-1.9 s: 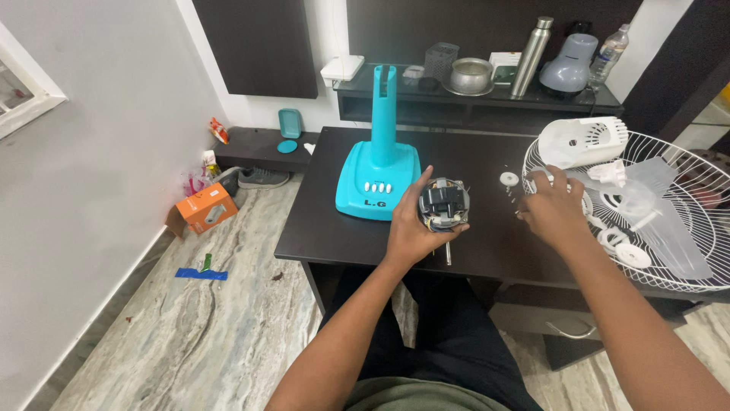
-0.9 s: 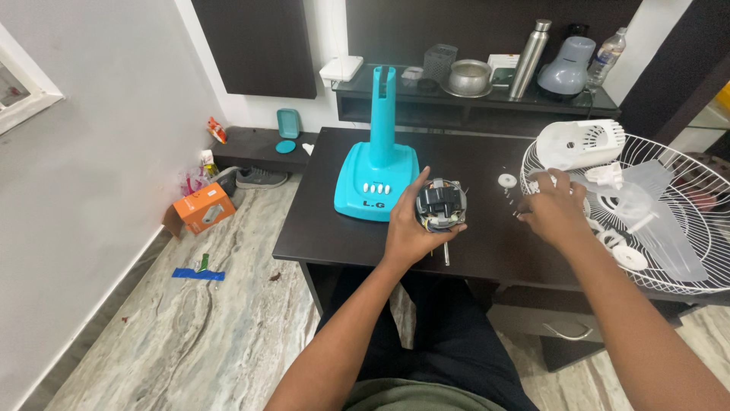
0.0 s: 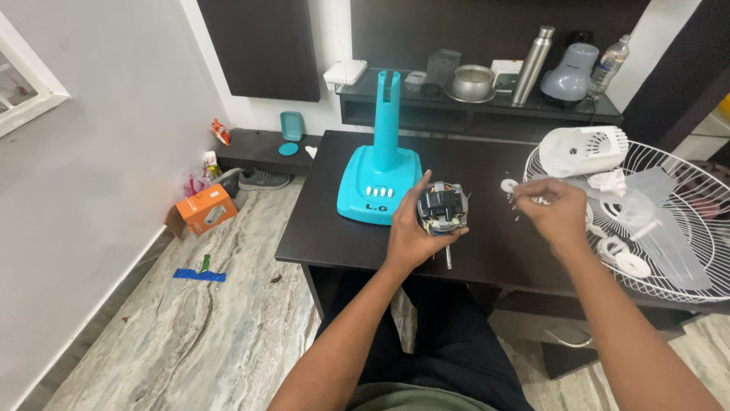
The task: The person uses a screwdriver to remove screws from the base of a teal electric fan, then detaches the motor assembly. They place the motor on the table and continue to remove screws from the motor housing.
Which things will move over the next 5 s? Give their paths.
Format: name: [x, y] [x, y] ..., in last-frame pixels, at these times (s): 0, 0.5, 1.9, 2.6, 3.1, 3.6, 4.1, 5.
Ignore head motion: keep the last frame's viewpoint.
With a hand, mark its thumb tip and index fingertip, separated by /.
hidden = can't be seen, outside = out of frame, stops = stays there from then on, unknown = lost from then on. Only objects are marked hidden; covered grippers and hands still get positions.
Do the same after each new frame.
small metal screw: [512, 202] [494, 202] [472, 193] [473, 208] [473, 207] [470, 202] [464, 204] [463, 201]
left hand: [466, 233]/[427, 170] [465, 230]/[425, 169] [467, 234]/[438, 183] [468, 237]/[444, 190] [466, 233]/[435, 186] [465, 231]/[437, 189] [462, 231]/[445, 194] [456, 234]/[451, 195]
right hand: [518, 196]/[518, 192] [497, 202]/[497, 195] [475, 195]/[467, 186] [482, 210]/[481, 202] [481, 209]/[483, 202] [482, 208]/[480, 196] [476, 212]/[471, 202] [476, 211]/[470, 199]

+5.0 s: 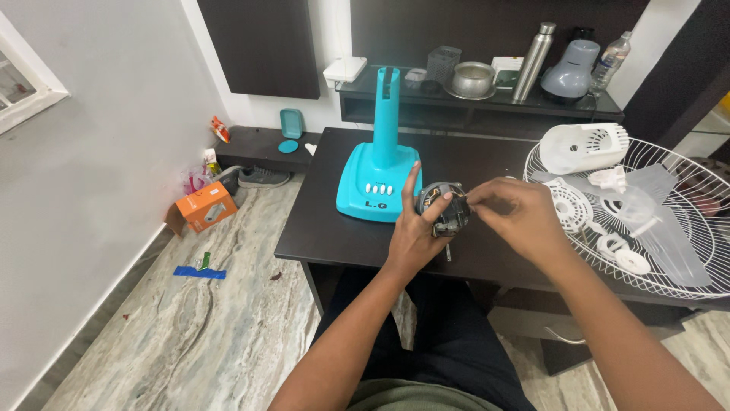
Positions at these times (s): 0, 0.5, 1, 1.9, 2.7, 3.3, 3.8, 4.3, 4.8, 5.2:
grey and black fan motor: [445, 209] [446, 208] [443, 207] [443, 207] [442, 207] [442, 204] [454, 184] [453, 187] [454, 190] [456, 193]
yellow-handled screwdriver: hidden hidden hidden hidden hidden [473, 217] [497, 206] [514, 189] [508, 177] [506, 182]
left hand: [457, 231]/[452, 192] [457, 232]/[453, 193] [457, 229]/[448, 190] [460, 226]/[446, 189] [460, 225]/[444, 186] [459, 221]/[436, 183] [468, 203]/[450, 161] [468, 208]/[453, 164] [469, 210]/[455, 166] [469, 213]/[459, 169]
right hand: [477, 208]/[471, 196] [474, 207]/[473, 196] [471, 208]/[465, 195] [468, 207]/[466, 196] [468, 205]/[469, 198] [465, 232]/[474, 224] [499, 210]/[500, 200] [508, 193]/[511, 183] [511, 190]/[507, 175] [503, 187]/[504, 177]

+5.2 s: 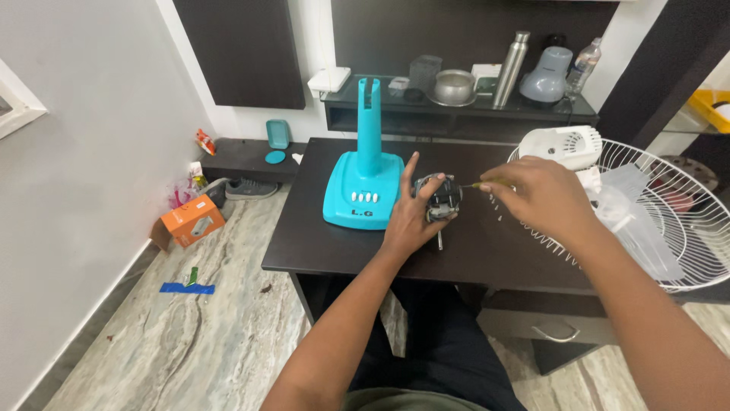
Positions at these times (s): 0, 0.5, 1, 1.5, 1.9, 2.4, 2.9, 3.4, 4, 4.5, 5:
right hand: [484, 189]/[485, 180] [482, 186]/[484, 177] [477, 184]/[486, 184] [481, 185]/[500, 179] [478, 187]/[498, 179] [478, 192]/[490, 176] [485, 193]/[496, 177] [489, 193]/[497, 178] [479, 190]/[498, 187] stops

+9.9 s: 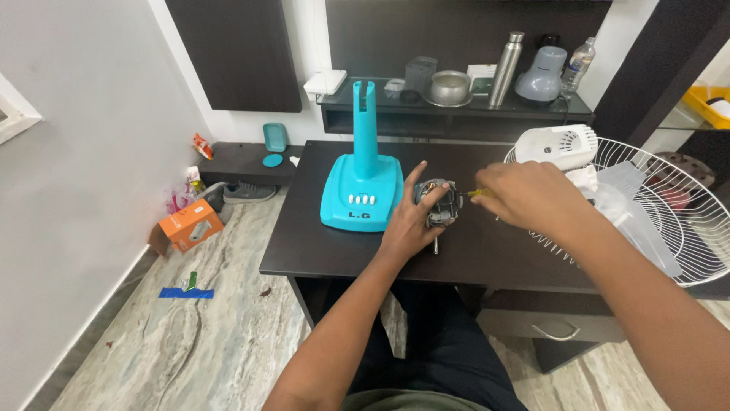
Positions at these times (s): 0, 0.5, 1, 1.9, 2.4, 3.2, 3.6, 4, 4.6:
yellow-handled screwdriver: [480, 193] [479, 191] [482, 189] [481, 187] [483, 184] [495, 199] [485, 227] [479, 231] [479, 231]
left hand: [454, 223]/[448, 184] [453, 220]/[448, 182] [448, 223]/[448, 180] [451, 219]/[436, 172] [449, 221]/[438, 173] [452, 217]/[436, 170] stops
right hand: [477, 199]/[488, 185] [479, 201]/[486, 188] [484, 200]/[480, 187] [479, 198]/[479, 187] [478, 195]/[478, 185] [482, 198]/[487, 192] [485, 232]/[488, 217] [510, 234]/[502, 213] [509, 228]/[502, 215]

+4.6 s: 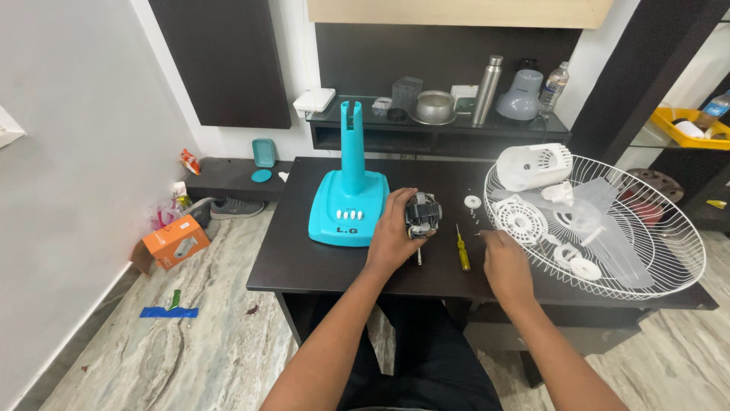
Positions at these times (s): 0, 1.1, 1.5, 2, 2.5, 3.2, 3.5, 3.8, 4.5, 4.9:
small metal screw: hidden [473, 245] hidden hidden hidden [466, 221] [443, 213] [438, 214] stops
right hand: [490, 244]/[483, 232] [482, 243]/[476, 233] [470, 247]/[471, 241] [475, 247]/[471, 236] [479, 249]/[471, 236] [470, 228]/[468, 218] [449, 221]/[446, 212] [444, 223]/[438, 212] stops

